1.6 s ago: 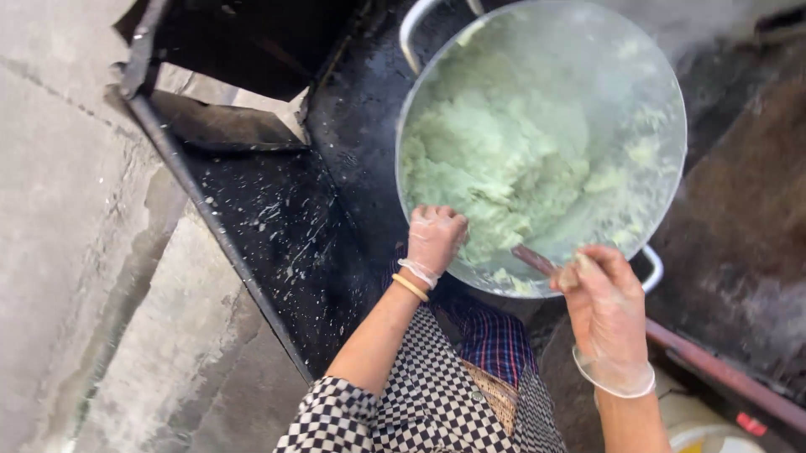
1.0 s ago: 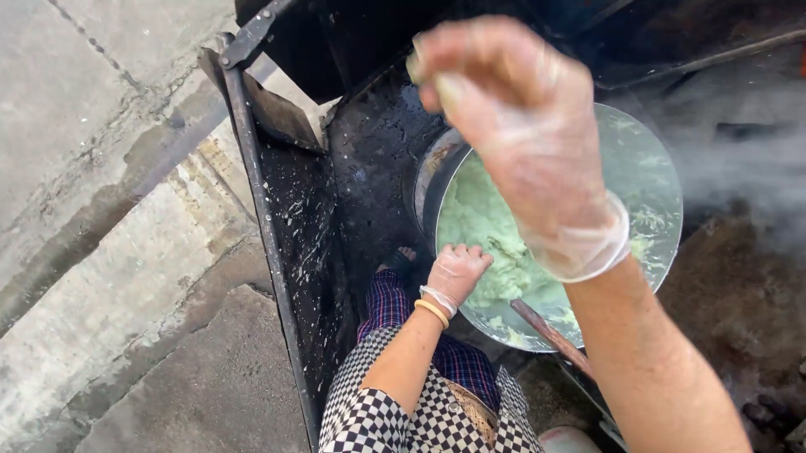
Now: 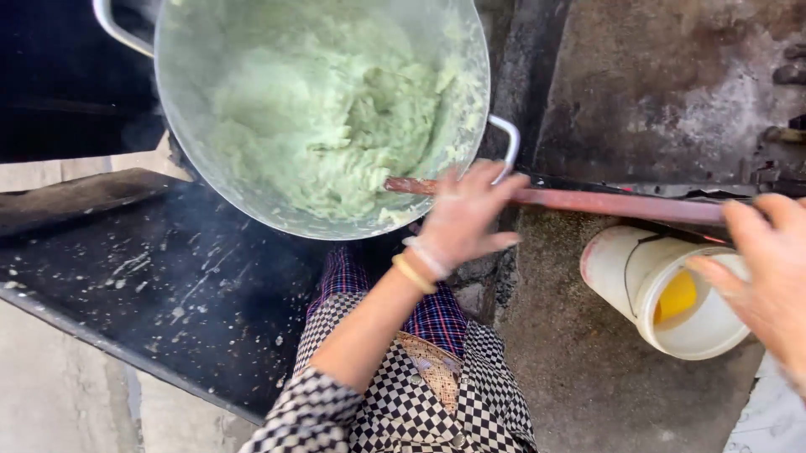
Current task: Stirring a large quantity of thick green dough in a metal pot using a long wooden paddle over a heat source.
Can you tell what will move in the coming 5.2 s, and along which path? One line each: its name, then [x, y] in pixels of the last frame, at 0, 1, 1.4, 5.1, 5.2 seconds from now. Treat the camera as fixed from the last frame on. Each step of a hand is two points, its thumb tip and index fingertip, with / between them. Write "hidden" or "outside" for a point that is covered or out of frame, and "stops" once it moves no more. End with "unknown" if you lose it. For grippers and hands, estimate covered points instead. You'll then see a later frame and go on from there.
long wooden paddle: [554, 199] [496, 240] [492, 241] [611, 177] [599, 187]
left hand: [514, 243]/[522, 178] [509, 245]/[500, 245] [508, 248]/[500, 247] [604, 180]/[591, 172] [586, 188]/[576, 183]
right hand: [691, 259]/[729, 221] [635, 271]/[633, 274] [621, 270]/[621, 277] outside outside

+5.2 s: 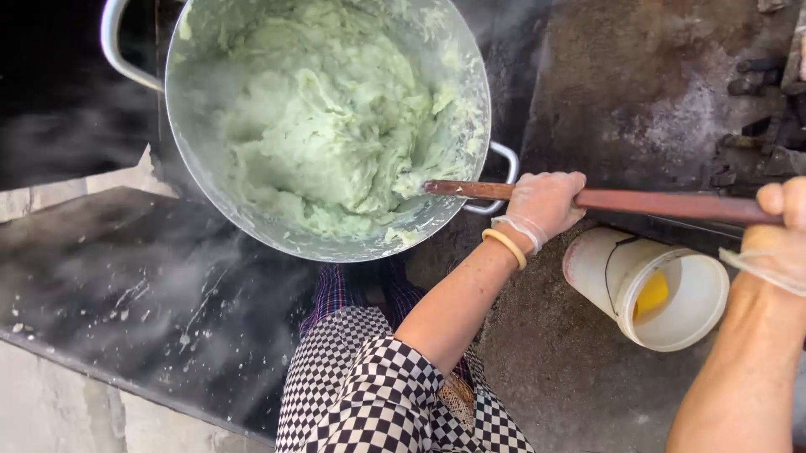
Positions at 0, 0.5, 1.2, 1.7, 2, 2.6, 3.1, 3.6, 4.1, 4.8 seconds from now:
long wooden paddle: [586, 199] [544, 228] [538, 229] [524, 228] [520, 226] [515, 224] stops
left hand: [580, 205]/[571, 201] [541, 229]/[536, 224] [526, 228]/[523, 224] [514, 228]/[510, 226] [514, 225]/[506, 226] [510, 225]/[503, 221] [508, 217]/[501, 217] stops
right hand: outside [741, 245]/[727, 264] [710, 253]/[702, 265] [688, 247]/[676, 259] [678, 243]/[671, 256] [671, 236]/[663, 247] [671, 232]/[659, 242] [670, 231]/[657, 239] stops

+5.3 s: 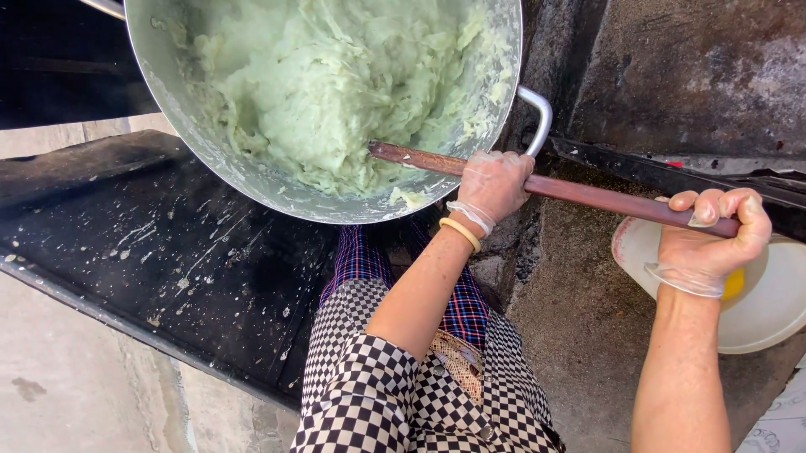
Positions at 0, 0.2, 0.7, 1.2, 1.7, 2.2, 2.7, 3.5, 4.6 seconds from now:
long wooden paddle: [533, 184] [534, 184] [534, 184] [533, 185] [532, 186] [531, 187] [521, 193] [462, 239] [440, 240]
left hand: [522, 177]/[518, 175] [524, 174]/[518, 174] [522, 176]/[517, 176] [524, 177]/[516, 177] [522, 177]/[514, 178] [519, 175]/[514, 183] [512, 194]/[502, 177] [478, 251]/[466, 250] [459, 245]/[448, 250]
right hand: [741, 201]/[725, 215] [742, 199]/[726, 212] [740, 199]/[723, 212] [733, 199]/[717, 212] [728, 198]/[713, 211] [725, 199]/[713, 212] [736, 218]/[714, 235] [591, 338]/[638, 346] [536, 316]/[552, 327]

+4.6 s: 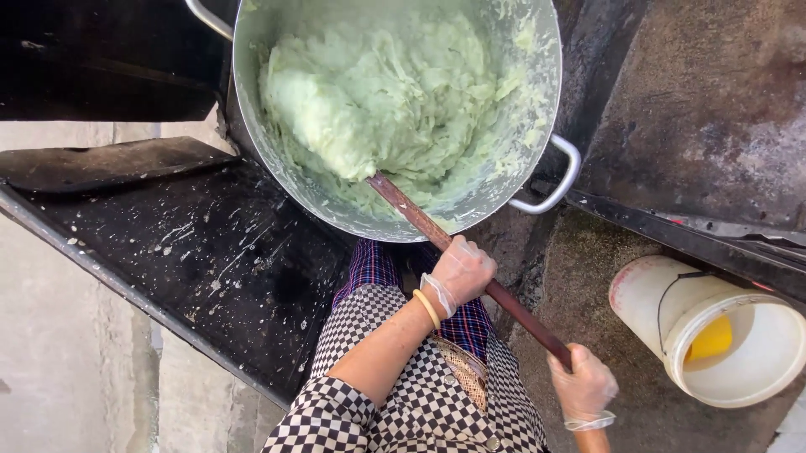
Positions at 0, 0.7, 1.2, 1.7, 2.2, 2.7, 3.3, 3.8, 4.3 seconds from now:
long wooden paddle: [466, 267] [521, 279] [608, 278] [583, 240] [561, 255] [548, 249] [545, 246] [542, 238] [545, 233]
left hand: [487, 273]/[478, 276] [552, 324]/[544, 317] [718, 357]/[713, 333] [608, 239]/[589, 239] [574, 267]/[569, 254] [563, 262]/[562, 252] [554, 257]/[556, 244] [551, 249]/[553, 236] [553, 243]/[555, 226]
right hand: [550, 348]/[565, 361] [599, 409]/[596, 405] unknown

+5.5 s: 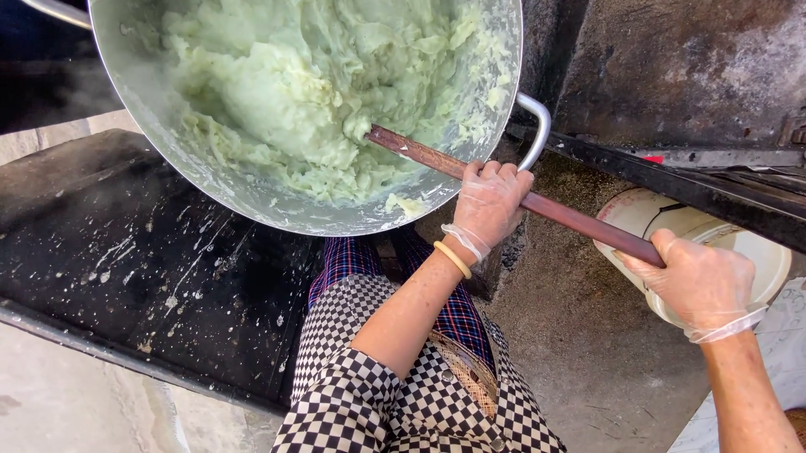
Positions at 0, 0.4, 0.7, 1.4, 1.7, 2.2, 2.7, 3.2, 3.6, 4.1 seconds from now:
right hand: [620, 260]/[670, 263] [615, 256]/[668, 262] [613, 255]/[667, 261] [612, 250]/[667, 260] [611, 252]/[665, 259] [610, 249]/[666, 260] stops

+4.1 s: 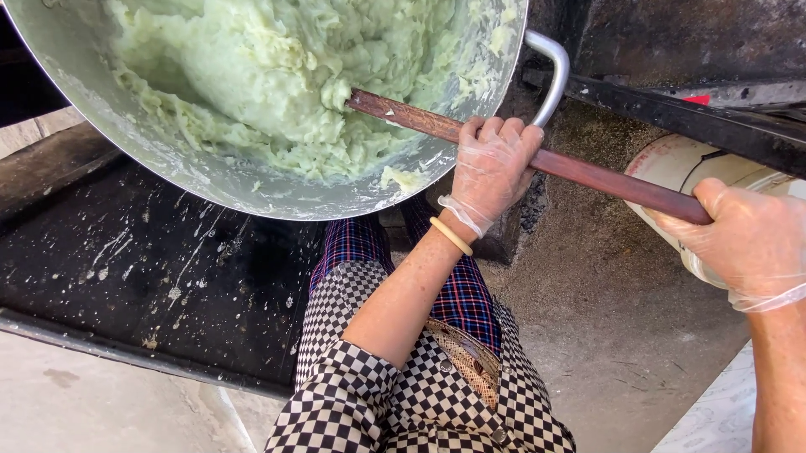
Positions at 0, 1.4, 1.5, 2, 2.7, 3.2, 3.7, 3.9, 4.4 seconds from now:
long wooden paddle: [519, 152] [522, 158] [522, 158] [511, 162] [482, 192] [452, 223] [438, 225] [432, 218] [421, 198]
left hand: [523, 165]/[526, 142] [524, 167]/[530, 147] [523, 166]/[530, 148] [517, 168]/[522, 154] [500, 193]/[492, 189] [481, 239]/[466, 235] [462, 232]/[456, 237] [460, 225]/[454, 237] [471, 230]/[459, 242]
right hand: [643, 211]/[724, 228] [645, 212]/[707, 226] [643, 213]/[706, 225] [629, 216]/[688, 225] [586, 271]/[641, 279] [551, 318]/[582, 316] [528, 306]/[557, 307] [520, 301]/[545, 301] [503, 305]/[510, 310]

